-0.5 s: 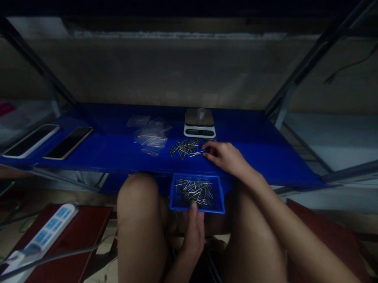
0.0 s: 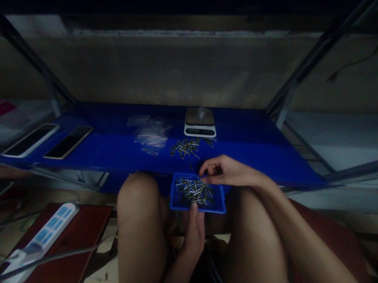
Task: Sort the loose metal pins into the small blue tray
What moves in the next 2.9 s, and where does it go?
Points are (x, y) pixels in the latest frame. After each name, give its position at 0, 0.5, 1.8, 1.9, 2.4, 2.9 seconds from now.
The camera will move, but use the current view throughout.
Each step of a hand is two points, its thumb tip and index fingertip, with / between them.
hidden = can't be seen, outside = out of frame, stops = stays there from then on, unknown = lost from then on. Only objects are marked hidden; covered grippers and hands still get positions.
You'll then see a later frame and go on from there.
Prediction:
right hand: (203, 177)/(203, 176) (185, 163)/(177, 155) (209, 163)/(207, 164) (209, 169)/(205, 167) (201, 166)/(203, 165) (202, 165)/(200, 164)

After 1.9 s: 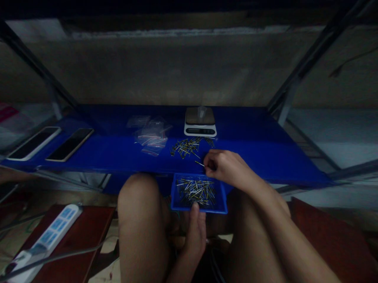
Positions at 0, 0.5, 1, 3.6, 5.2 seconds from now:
right hand: (210, 168)/(206, 167) (202, 166)/(204, 165) (203, 164)/(201, 163) (217, 158)/(216, 159) (210, 144)/(212, 140)

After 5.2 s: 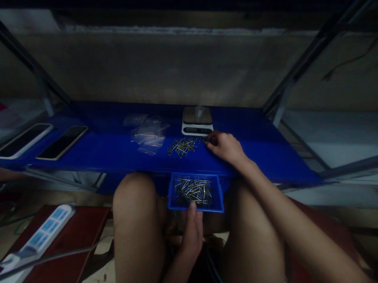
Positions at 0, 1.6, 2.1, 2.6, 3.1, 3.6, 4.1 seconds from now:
metal pin: hidden (212, 156) (207, 165) hidden hidden hidden hidden
right hand: (207, 143)/(209, 140) (220, 161)/(218, 159) (215, 171)/(211, 169) (207, 156)/(211, 157) (215, 157)/(214, 156) (216, 161)/(214, 160) (209, 159)/(209, 157)

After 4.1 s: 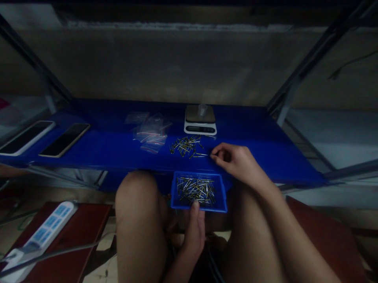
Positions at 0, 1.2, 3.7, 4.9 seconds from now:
left hand: (191, 198)/(189, 191) (191, 198)/(188, 192) (190, 196)/(187, 189) (190, 200)/(183, 187)
right hand: (212, 158)/(212, 156) (205, 171)/(209, 171) (203, 153)/(199, 150) (217, 163)/(216, 158)

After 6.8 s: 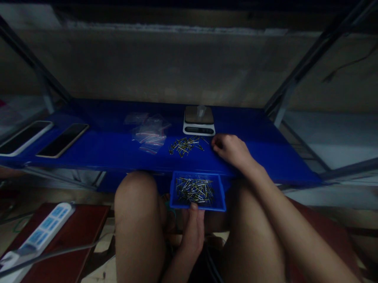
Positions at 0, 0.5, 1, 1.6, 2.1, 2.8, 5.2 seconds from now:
metal pin: (206, 141) (206, 143) (208, 155) hidden hidden hidden hidden
metal pin: hidden hidden hidden hidden (200, 145) (211, 150) hidden
right hand: (217, 146)/(214, 146) (214, 145)/(211, 144) (216, 162)/(213, 160) (209, 150)/(209, 146) (209, 148)/(205, 147) (217, 159)/(216, 156) (209, 158)/(205, 156)

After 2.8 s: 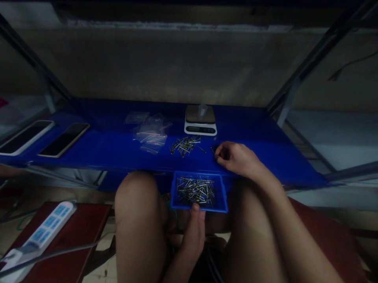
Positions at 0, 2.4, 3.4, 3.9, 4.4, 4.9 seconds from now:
metal pin: hidden hidden hidden (198, 145) (202, 181) hidden
right hand: (219, 159)/(217, 156) (210, 157)/(206, 156) (203, 145)/(198, 137) (205, 148)/(203, 148) (203, 182)/(204, 181) (200, 149)/(197, 147)

